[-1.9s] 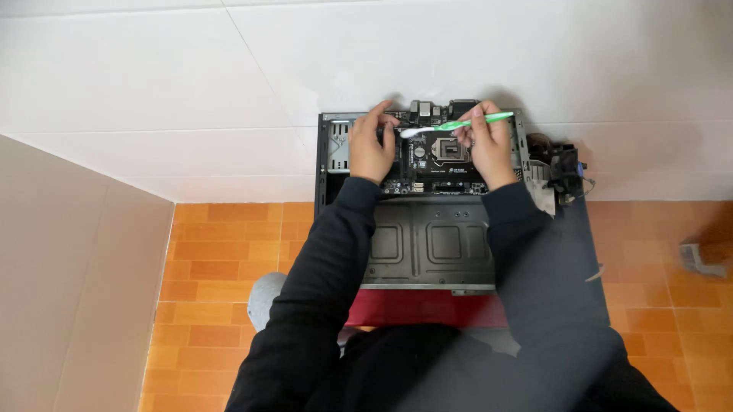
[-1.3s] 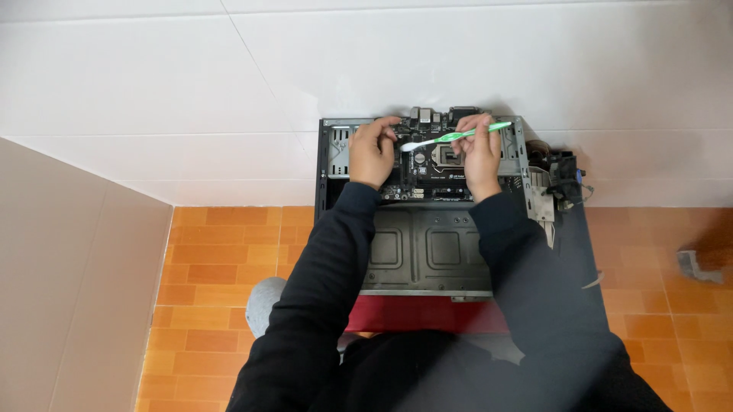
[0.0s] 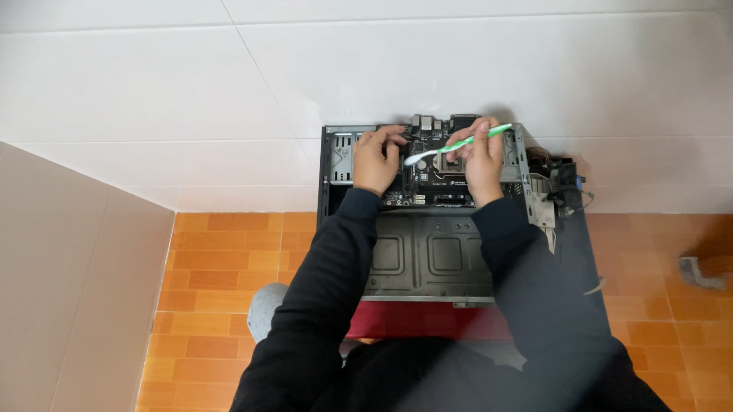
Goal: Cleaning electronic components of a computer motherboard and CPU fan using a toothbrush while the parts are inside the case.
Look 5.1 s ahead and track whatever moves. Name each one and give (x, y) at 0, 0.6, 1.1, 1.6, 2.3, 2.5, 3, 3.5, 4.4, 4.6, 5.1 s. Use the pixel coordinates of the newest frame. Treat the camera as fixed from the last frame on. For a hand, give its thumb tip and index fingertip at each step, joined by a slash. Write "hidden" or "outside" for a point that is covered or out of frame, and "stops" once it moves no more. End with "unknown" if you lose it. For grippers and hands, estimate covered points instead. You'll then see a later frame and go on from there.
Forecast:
green and white toothbrush: (458, 145) (461, 145) (461, 141) (462, 138) (459, 150) (462, 142) (451, 139) (444, 137) (433, 145) (433, 139) (432, 146)
left hand: (391, 144)/(404, 132) (390, 143)/(399, 127) (392, 143)/(401, 128) (390, 142)/(403, 130) (394, 136)/(398, 126) (392, 135)/(396, 125) (381, 131)/(389, 116) (373, 127)/(385, 112) (362, 123)/(377, 109) (364, 122)/(378, 107) (358, 122)/(372, 102)
right hand: (490, 122)/(475, 126) (498, 123)/(479, 123) (497, 121)/(478, 125) (498, 119)/(478, 125) (495, 122)/(472, 130) (499, 123)/(477, 128) (484, 122)/(467, 130) (473, 122)/(456, 131) (453, 127)/(439, 141) (449, 128)/(439, 137) (446, 130)/(436, 142)

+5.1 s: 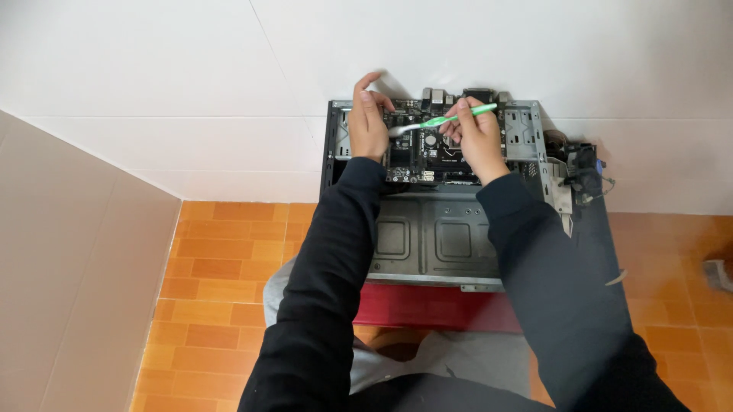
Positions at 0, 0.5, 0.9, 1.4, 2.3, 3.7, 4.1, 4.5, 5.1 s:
left hand: (363, 90)/(379, 70) (363, 88)/(382, 72) (356, 89)/(383, 77) (357, 88)/(383, 77) (366, 87)/(394, 88) (367, 85)/(394, 91) (383, 88)/(398, 92) (387, 91)/(399, 93) (390, 93)/(400, 94)
right hand: (458, 102)/(446, 115) (465, 99)/(449, 114) (452, 108)/(441, 118) (456, 105)/(445, 122) (467, 101)/(450, 116) (474, 99)/(456, 116) (468, 99)/(451, 120) (472, 95)/(456, 119) (470, 92)/(454, 118)

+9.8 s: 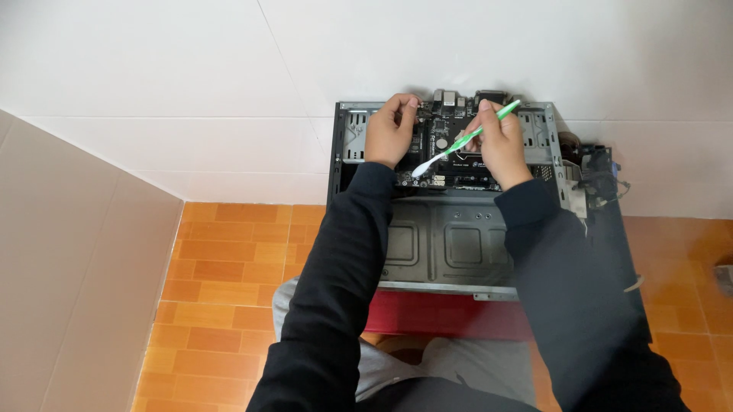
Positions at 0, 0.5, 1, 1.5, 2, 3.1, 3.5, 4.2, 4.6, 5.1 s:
green and white toothbrush: (466, 138) (462, 135) (453, 142) (446, 145) (451, 148) (459, 133) (464, 121) (468, 124) (463, 128) (464, 131)
left hand: (412, 103)/(420, 105) (411, 100)/(419, 103) (404, 97)/(413, 97) (398, 96)/(408, 90) (401, 96)/(409, 93) stops
right hand: (487, 101)/(470, 129) (484, 99)/(468, 126) (469, 109)/(457, 133) (459, 118)/(451, 139) (461, 114)/(453, 142) (479, 101)/(465, 126) (489, 96)/(475, 115) (491, 95)/(478, 116) (477, 103)/(469, 122) (483, 102)/(471, 126)

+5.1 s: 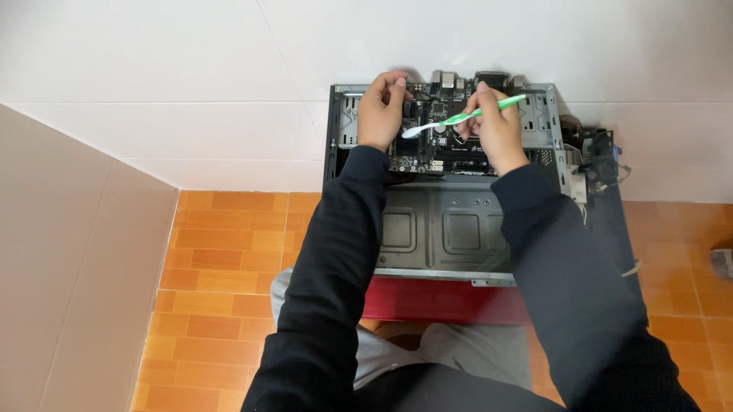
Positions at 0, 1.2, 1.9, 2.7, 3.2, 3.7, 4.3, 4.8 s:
green and white toothbrush: (463, 117) (466, 106) (461, 105) (459, 110) (457, 106) (459, 108) (440, 98) (443, 98)
left hand: (402, 84)/(408, 77) (394, 83)/(400, 72) (383, 75)/(387, 71) (380, 78)/(391, 69) (385, 76)/(386, 70) stops
right hand: (482, 87)/(470, 112) (488, 82)/(472, 105) (485, 94)/(467, 103) (481, 91)/(461, 108) (481, 88)/(460, 106) (490, 83)/(464, 108) (457, 98)/(439, 92) (463, 93)/(442, 93)

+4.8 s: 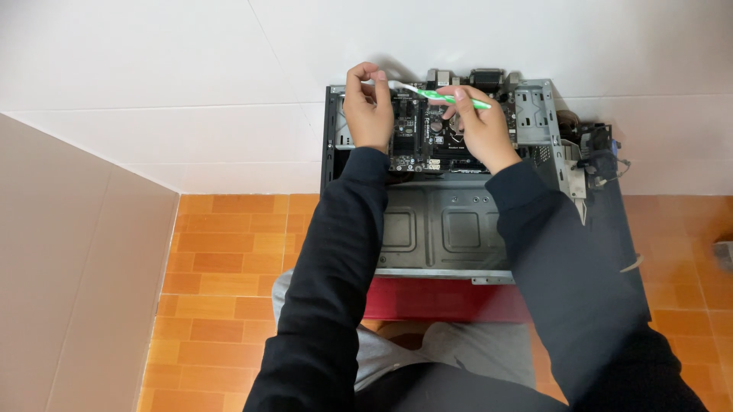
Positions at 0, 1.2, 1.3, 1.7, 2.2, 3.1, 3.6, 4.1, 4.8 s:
green and white toothbrush: (439, 96) (440, 105) (440, 104) (443, 109) (444, 114) (454, 105) (458, 103) (465, 99) (473, 100)
left hand: (382, 78)/(379, 70) (372, 72)/(376, 68) (367, 73)/(369, 68) (351, 72)/(354, 68) (354, 72)/(357, 68) (360, 72)/(362, 67) (363, 72)/(366, 68) (364, 72)/(367, 67) (375, 75)/(378, 73)
right hand: (458, 91)/(437, 91) (461, 94)/(441, 105) (463, 92)/(444, 104) (463, 96)/(446, 112) (466, 93)/(451, 112) (485, 81)/(462, 106) (489, 79)/(466, 101) (501, 75)/(476, 98) (512, 73)/(485, 96)

